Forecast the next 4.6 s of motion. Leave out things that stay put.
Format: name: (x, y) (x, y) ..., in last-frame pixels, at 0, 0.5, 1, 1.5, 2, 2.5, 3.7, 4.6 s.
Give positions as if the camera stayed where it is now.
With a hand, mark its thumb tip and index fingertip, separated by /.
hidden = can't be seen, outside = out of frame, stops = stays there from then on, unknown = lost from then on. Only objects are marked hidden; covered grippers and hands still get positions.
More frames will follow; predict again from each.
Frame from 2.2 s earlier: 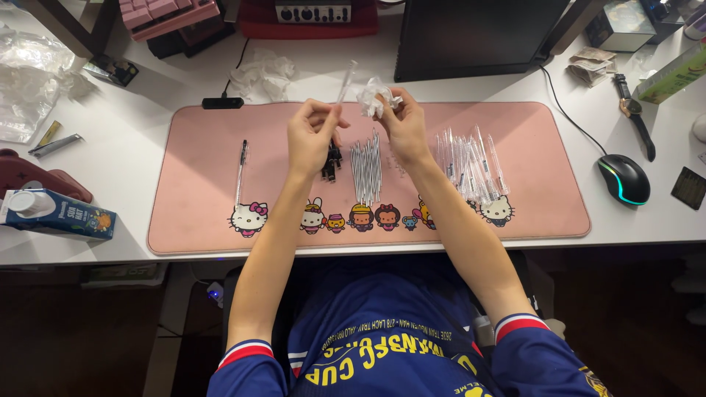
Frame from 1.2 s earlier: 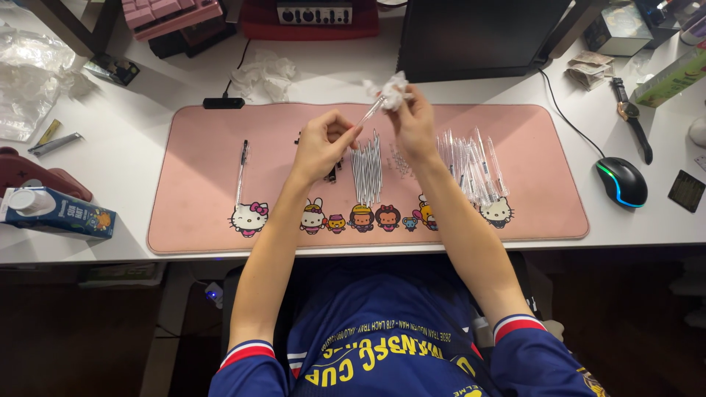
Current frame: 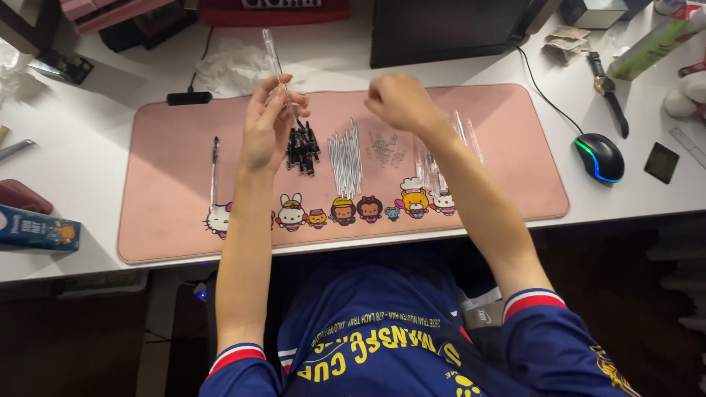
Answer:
clear pen barrel: (278, 73) (287, 76) (289, 78) (316, 95) (340, 121) stops
left hand: (282, 90)/(289, 78) (285, 94)/(290, 82) (289, 95)/(294, 83) (313, 112)/(321, 100) (331, 134)/(347, 132) (332, 133)/(347, 134) (330, 132)/(341, 127) (332, 133)/(343, 128)
right hand: (370, 98)/(376, 106) (373, 131)/(379, 125) (366, 133)/(376, 128) (376, 83)/(372, 84) (387, 79)/(383, 85) (383, 81)/(379, 88) (365, 87)/(362, 91) (367, 96)/(360, 96)

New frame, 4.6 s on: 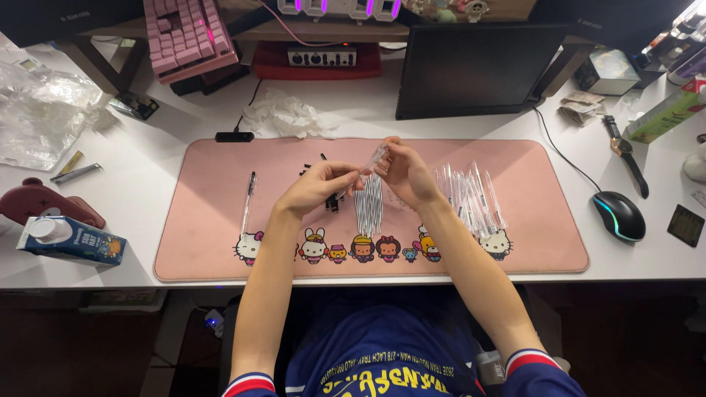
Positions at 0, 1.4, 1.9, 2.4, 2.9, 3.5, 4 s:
clear pen barrel: (370, 167) (326, 149) (282, 206) (282, 213) stops
left hand: (359, 176)/(369, 172) (330, 150)/(329, 144) (283, 208)/(278, 197) (284, 205)/(272, 208) (237, 204)/(231, 208) (242, 191)/(236, 189) (302, 202)/(295, 201)
right hand: (392, 145)/(386, 145) (377, 151)/(376, 154) (368, 159)/(370, 161) stops

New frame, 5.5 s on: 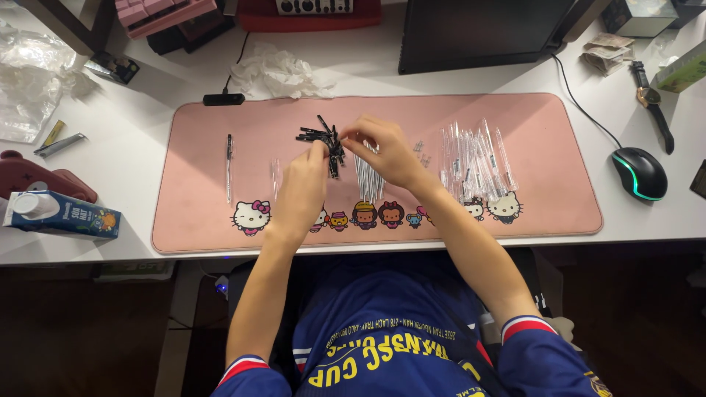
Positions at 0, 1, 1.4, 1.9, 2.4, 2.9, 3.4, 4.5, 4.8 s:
crumpled white tissue: (297, 77) (297, 77) (266, 72) (297, 73) (397, 71) (377, 105) (391, 96) (377, 104) (377, 103)
black pen clicker piece: hidden (267, 142) (263, 142) (310, 127) (354, 89) hidden hidden hidden (347, 104)
left hand: (324, 160)/(326, 158) (267, 149)/(267, 145) (261, 148)/(261, 146) (307, 131)/(308, 126) (350, 83)/(357, 66) (370, 112)/(362, 100) (378, 111)/(379, 113) (366, 99)/(366, 99) (336, 83)/(348, 92)
right hand: (343, 141)/(338, 136) (276, 79)/(281, 58) (275, 65)/(273, 67) (318, 84)/(324, 83) (403, 84)/(401, 75) (372, 102)/(371, 104) (393, 90)/(387, 96) (384, 98)/(383, 105) (383, 100)/(381, 106)

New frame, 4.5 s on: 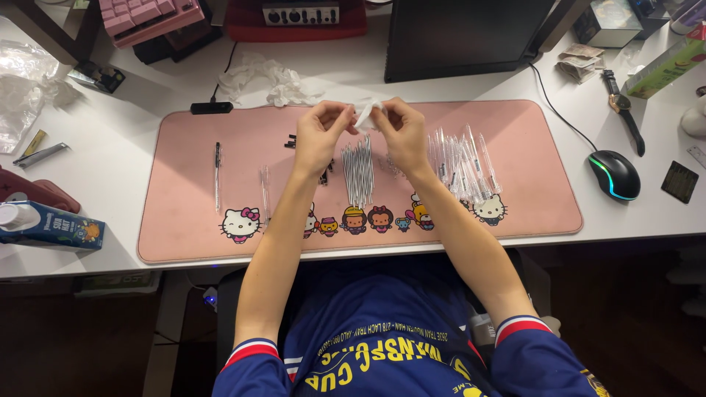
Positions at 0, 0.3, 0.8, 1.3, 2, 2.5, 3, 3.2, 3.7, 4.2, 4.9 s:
black pen clicker piece: hidden (334, 112) (348, 115) (362, 118) (365, 117) (363, 121) hidden hidden hidden hidden (288, 75)
left hand: (354, 108)/(353, 107) (324, 92)/(335, 100) (357, 116)/(349, 108) (366, 116)/(362, 123) (362, 115)/(363, 131) (365, 120)/(365, 131) (364, 122)/(360, 130) (363, 123)/(358, 131) (361, 122)/(365, 130) (363, 125)/(370, 141) (285, 91)/(303, 101)
right hand: (371, 106)/(370, 113) (369, 108)/(368, 114) (356, 115)/(355, 117) (379, 104)/(374, 110) (378, 102)/(374, 107) (378, 103)/(373, 108) (377, 104)/(374, 112) (376, 106)/(373, 114) (376, 105)/(375, 110) (373, 105)/(371, 109) (367, 116)/(368, 108)

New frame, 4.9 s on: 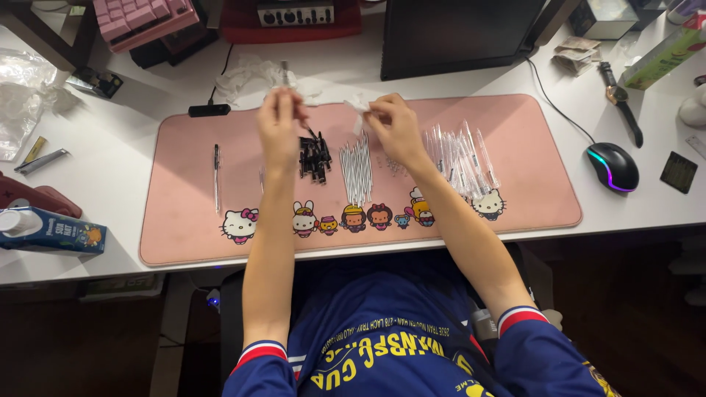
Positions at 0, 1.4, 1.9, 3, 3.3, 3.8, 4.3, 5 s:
crumpled white tissue: (359, 107) (325, 88) stops
clear pen barrel: (264, 189) (264, 189) hidden (324, 142) (346, 149) (343, 141) (347, 140) (333, 141)
black pen clicker piece: (285, 75) (347, 114) (362, 104) (372, 99) (378, 95) (373, 98) stops
left hand: (282, 91)/(301, 101) (347, 126)/(345, 133) (304, 121)/(307, 123) (336, 128)/(335, 131) (352, 135)/(358, 135) (351, 132)/(354, 138) (353, 134)/(358, 140) (340, 129)/(347, 125)
right hand: (365, 113)/(366, 106) (350, 104)/(349, 98) (371, 91)/(369, 83) (381, 86)/(380, 81) (388, 81)/(388, 77) (385, 84)/(380, 78) (386, 84)/(382, 79) (381, 88)/(384, 87)

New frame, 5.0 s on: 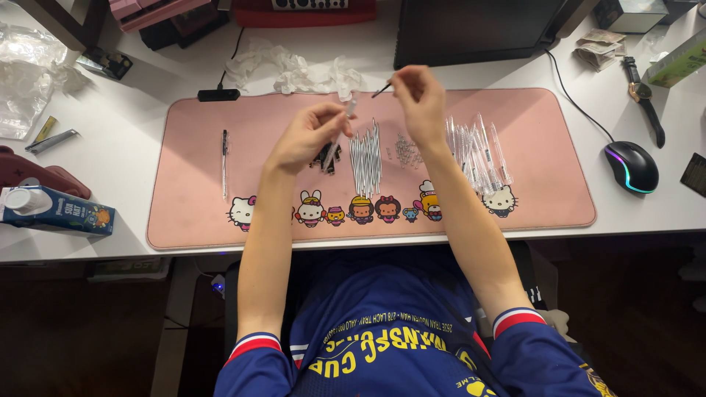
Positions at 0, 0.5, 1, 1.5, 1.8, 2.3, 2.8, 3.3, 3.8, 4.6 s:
crumpled white tissue: (334, 78) (334, 78) (334, 78) (334, 78) (334, 78) (334, 78) (334, 78) (334, 78) (338, 78) (351, 79)
clear pen barrel: (340, 132) (301, 128) (282, 169) stops
black pen clicker piece: (382, 89) (350, 107) (342, 117) (342, 117) (342, 117) (342, 117) (342, 117) (342, 117) (342, 117) hidden
white ink refill: hidden hidden hidden hidden hidden (375, 151) (338, 116) (292, 92) (327, 79) (361, 86)
left hand: (348, 120)/(355, 116) (305, 124)/(308, 120) (285, 157)/(274, 167) (288, 160)/(275, 171) (288, 159)/(276, 171) (289, 159)/(276, 172) (333, 123)/(334, 130) (301, 104)/(308, 108) (326, 95)/(328, 102) (358, 104)/(360, 108)
right hand: (391, 78)/(394, 77) (358, 110)/(358, 102) (372, 117)/(382, 116) (370, 155)/(387, 158) (373, 157)/(388, 159) (376, 156)/(384, 162) (344, 141)/(351, 144) (345, 90)/(341, 58) (347, 77)/(347, 71) (361, 86)/(359, 89)

